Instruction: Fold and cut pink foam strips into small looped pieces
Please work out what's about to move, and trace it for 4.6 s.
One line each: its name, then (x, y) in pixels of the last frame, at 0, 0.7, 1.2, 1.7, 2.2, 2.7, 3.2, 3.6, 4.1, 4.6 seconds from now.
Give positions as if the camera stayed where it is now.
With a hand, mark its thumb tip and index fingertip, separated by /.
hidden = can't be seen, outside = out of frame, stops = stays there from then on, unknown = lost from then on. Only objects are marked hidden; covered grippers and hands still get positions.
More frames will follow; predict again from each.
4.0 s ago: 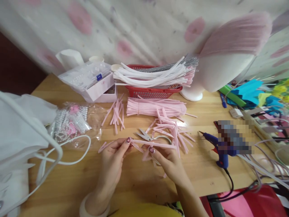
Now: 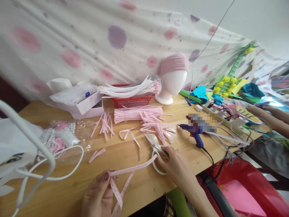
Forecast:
scissors with pale handles: (157, 152) (159, 146) stops
pink foam strip: (135, 168) (136, 163) (140, 158) (136, 163) (137, 162) (138, 151) (135, 156) (136, 157) (133, 160) (132, 160)
thin pink printed ribbon: (126, 184) (130, 175) (132, 171) (137, 158) (139, 137) (137, 136) stops
left hand: (108, 173)/(107, 171) (114, 167)/(110, 169) (119, 163)/(114, 164) (127, 162)/(122, 164) (132, 160)/(123, 156) (120, 156)/(113, 158) (127, 158)/(120, 157) (128, 158)/(121, 154) (128, 157)/(120, 155) (130, 159)/(124, 155)
right hand: (159, 155)/(160, 154) (167, 140)/(167, 145) unknown

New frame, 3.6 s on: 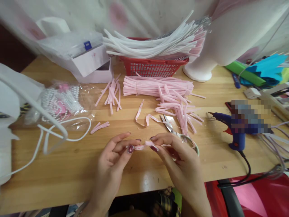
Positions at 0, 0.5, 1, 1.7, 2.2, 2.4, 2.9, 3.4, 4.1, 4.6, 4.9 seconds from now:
pink foam strip: (143, 146) (138, 149) (137, 148) (136, 149) (136, 148) (137, 149) (135, 148) (137, 150) (135, 151) (137, 152) (136, 148)
left hand: (132, 145)/(126, 136) (132, 144)/(123, 137) (134, 146)/(129, 139) (136, 147)/(132, 142) (130, 143)/(125, 142) (129, 144)/(125, 142) (125, 143)/(119, 141) (126, 144)/(121, 142) (126, 146)/(119, 140) (127, 147)/(121, 140) (131, 143)/(124, 138)
right hand: (156, 146)/(154, 148) (145, 150)/(147, 154) (144, 151)/(142, 153) (142, 151)/(143, 154) (146, 151)/(139, 147) (150, 149)/(140, 142) (144, 154)/(140, 143) (141, 157)/(138, 151) (143, 159)/(142, 150) (144, 156)/(146, 156) (143, 151)/(147, 151)

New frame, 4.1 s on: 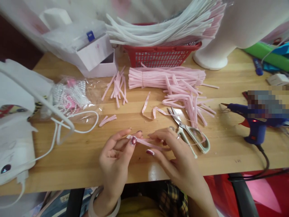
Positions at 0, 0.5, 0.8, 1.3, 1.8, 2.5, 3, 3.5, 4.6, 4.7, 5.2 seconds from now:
left hand: (134, 138)/(127, 132) (135, 139)/(129, 132) (138, 135)/(131, 130) (138, 135)/(131, 131) (137, 137)/(131, 133) (137, 136)/(131, 132) (137, 136)/(131, 132) (139, 136)/(132, 131) stops
right hand: (151, 150)/(150, 142) (153, 147)/(154, 147) (151, 142)/(155, 143) (149, 142)/(151, 139) (149, 145)/(149, 148) (150, 144)/(146, 146) (150, 143)/(148, 146) (149, 143)/(144, 143) (151, 146)/(149, 148) (151, 146)/(150, 149) (151, 146)/(147, 147)

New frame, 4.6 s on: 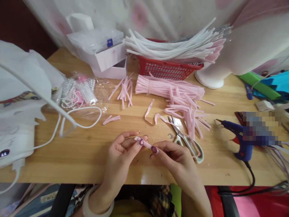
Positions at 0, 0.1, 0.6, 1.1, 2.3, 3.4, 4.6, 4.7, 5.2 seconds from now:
pink foam strip: (147, 145) (147, 144) (146, 144) (148, 143) (147, 145) (149, 145) (157, 151) (158, 151) (155, 152)
thin pink printed ribbon: (157, 116) (157, 116) (157, 116) (157, 116) (159, 117) (163, 118) stops
left hand: (142, 140)/(136, 135) (142, 139)/(136, 134) (142, 138)/(136, 133) (144, 138)/(136, 133) (144, 140)/(134, 134) (148, 138)/(133, 131) (148, 161)/(160, 166) (151, 163)/(162, 168) (152, 147)/(151, 160)
right hand: (152, 148)/(150, 151) (152, 148)/(150, 151) (152, 148)/(147, 149) (153, 147)/(150, 150) (154, 149)/(152, 153) (156, 149)/(153, 154) (163, 151)/(159, 147) (164, 151)/(161, 147) (166, 149)/(160, 146)

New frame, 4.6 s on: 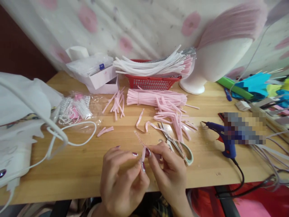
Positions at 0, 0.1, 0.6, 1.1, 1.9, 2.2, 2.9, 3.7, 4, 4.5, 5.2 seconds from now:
pink foam strip: (144, 155) (144, 155) (141, 156) (147, 153) (134, 141) (126, 142) (121, 149) (125, 150) (121, 145) (126, 145) (128, 146)
left hand: (137, 165)/(144, 167) (139, 167)/(146, 169) (138, 151)/(139, 164) (147, 158)/(144, 168) (126, 150)/(125, 152) (125, 153)/(126, 152) (127, 155)/(125, 151) (124, 151)/(127, 149) (124, 149)/(125, 148) (127, 149)/(128, 154) (130, 149)/(130, 157)
right hand: (150, 154)/(145, 151) (151, 154)/(146, 150) (152, 153)/(145, 150) (152, 153)/(148, 150) (158, 144)/(154, 134) (137, 156)/(127, 149) (131, 160)/(122, 156) (131, 161)/(124, 162) (134, 159)/(129, 155) (140, 159)/(127, 157) (141, 157)/(130, 158)

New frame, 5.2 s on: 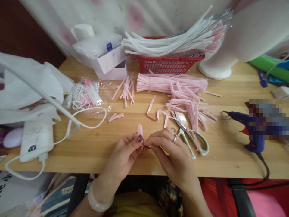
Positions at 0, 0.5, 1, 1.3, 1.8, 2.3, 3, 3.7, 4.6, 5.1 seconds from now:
scissors with pale handles: (188, 134) (188, 134) (188, 134) (188, 134) (188, 134) (188, 134) (188, 134) (186, 137) (185, 136) (227, 140)
pink foam strip: (140, 133) (145, 137) (149, 150) (154, 157) (152, 153) (149, 148) (144, 137) (138, 128) (137, 135) (136, 134)
left hand: (143, 136)/(142, 143) (148, 142)/(147, 147) (153, 158)/(146, 161) (157, 170)/(150, 164) (155, 164)/(153, 158) (156, 159)/(152, 156) (142, 136)/(142, 135) (134, 134)/(130, 133) (136, 143)/(132, 142) (135, 142)/(132, 142)
right hand: (154, 144)/(143, 144) (156, 141)/(154, 140) (162, 143)/(154, 144) (164, 144)/(156, 149) (162, 144)/(158, 145) (156, 146)/(154, 146) (161, 135)/(159, 136) (190, 144)/(192, 140) (192, 151)/(190, 138) (258, 156)/(234, 133)

